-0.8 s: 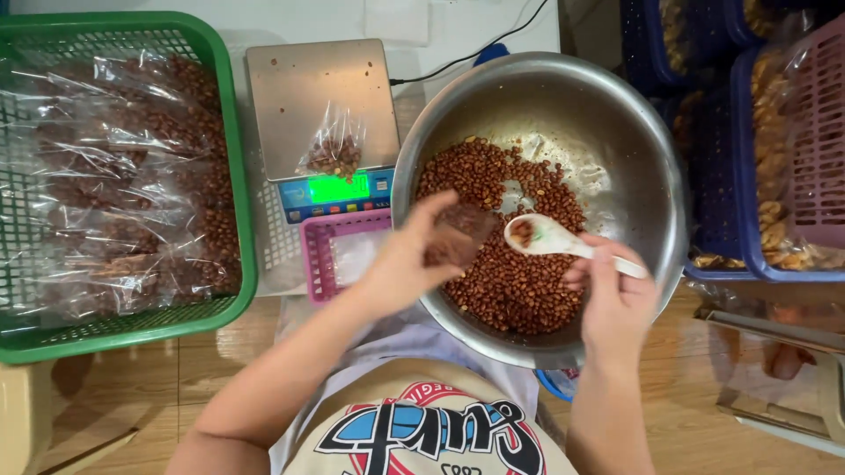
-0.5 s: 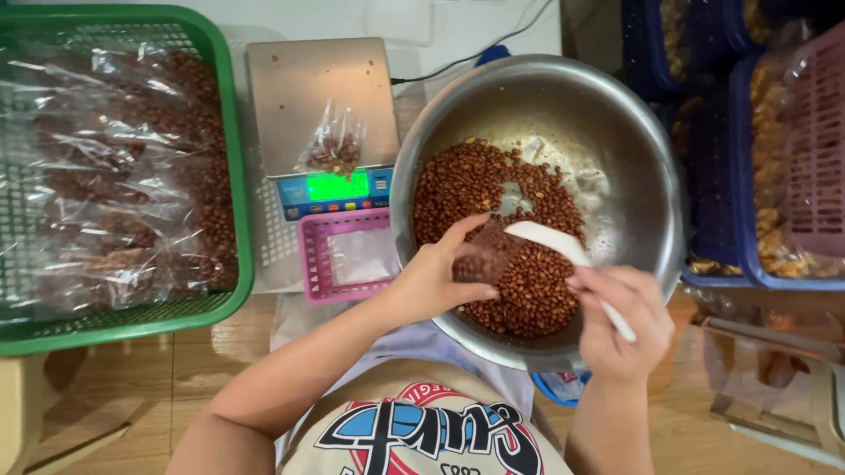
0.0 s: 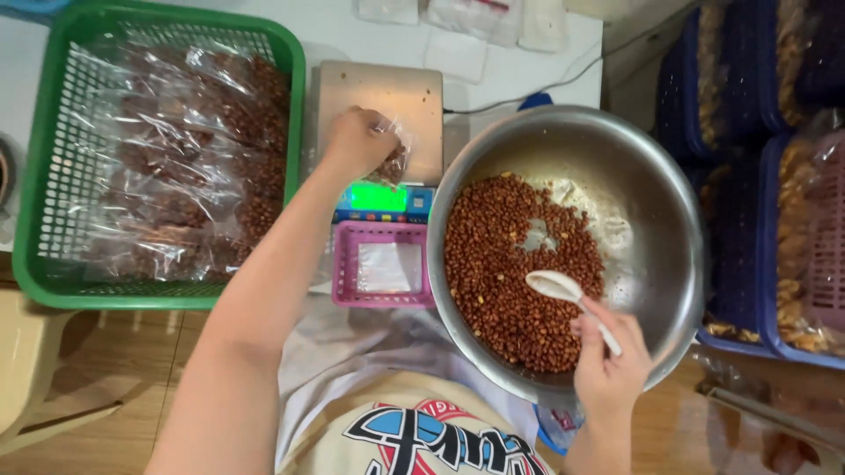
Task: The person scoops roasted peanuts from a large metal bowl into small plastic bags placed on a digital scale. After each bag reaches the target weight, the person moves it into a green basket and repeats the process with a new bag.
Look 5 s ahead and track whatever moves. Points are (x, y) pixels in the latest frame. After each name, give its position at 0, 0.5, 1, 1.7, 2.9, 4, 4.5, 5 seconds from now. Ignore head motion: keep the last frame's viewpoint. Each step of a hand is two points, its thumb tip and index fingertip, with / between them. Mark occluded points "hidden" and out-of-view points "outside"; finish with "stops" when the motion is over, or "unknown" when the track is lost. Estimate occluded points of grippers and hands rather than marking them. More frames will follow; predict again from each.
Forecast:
white soup spoon: (573, 298) (539, 310) (533, 321) (541, 342) (566, 332) (532, 280) (532, 222) (519, 281)
small clear bag of peanuts: (389, 161) (428, 141) (504, 302) (508, 312) (446, 203) (109, 180) (130, 183) (130, 183)
left hand: (395, 139)/(393, 135) (413, 118)/(418, 106) (511, 290)/(533, 267) (508, 302)/(541, 288) (459, 181)/(469, 198) (61, 150)/(24, 141) (392, 274)/(392, 252) (382, 263)/(382, 258)
right hand: (587, 320)/(587, 303) (545, 307)/(546, 307) (535, 312)/(522, 292) (546, 329)/(533, 304) (579, 325)/(581, 285) (546, 280)/(545, 273) (538, 223)/(532, 215) (526, 272)/(514, 274)

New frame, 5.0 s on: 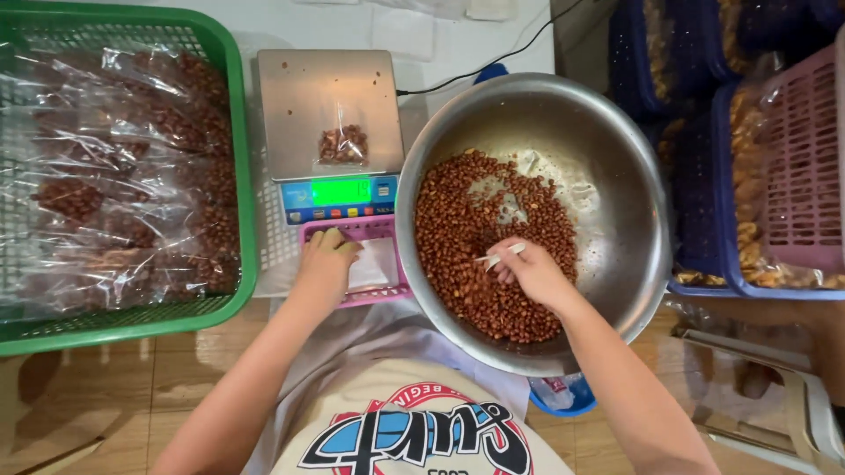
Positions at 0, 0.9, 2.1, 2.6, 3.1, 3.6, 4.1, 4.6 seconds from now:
white soup spoon: (496, 257) (531, 253) (542, 253) (506, 263) (508, 265) (497, 264) (493, 247) (515, 253)
small clear bag of peanuts: (342, 141) (342, 141) (132, 145) (108, 181) (103, 187) stops
small clear bag of peanuts: (368, 265) (482, 266) (325, 217) (325, 217) (353, 149) (335, 132) stops
left hand: (357, 258)/(356, 252) (482, 265)/(483, 239) (134, 139)/(129, 141) (149, 182)/(145, 152) (342, 132)/(333, 132) (366, 233)/(364, 233) (363, 264)/(357, 237) (342, 235)/(358, 237)
right hand: (503, 247)/(491, 252) (551, 257)/(539, 262) (574, 261)/(569, 249) (525, 263)/(518, 255) (531, 271)/(522, 262) (518, 260)/(505, 258) (498, 241)/(487, 246) (543, 242)/(526, 241)

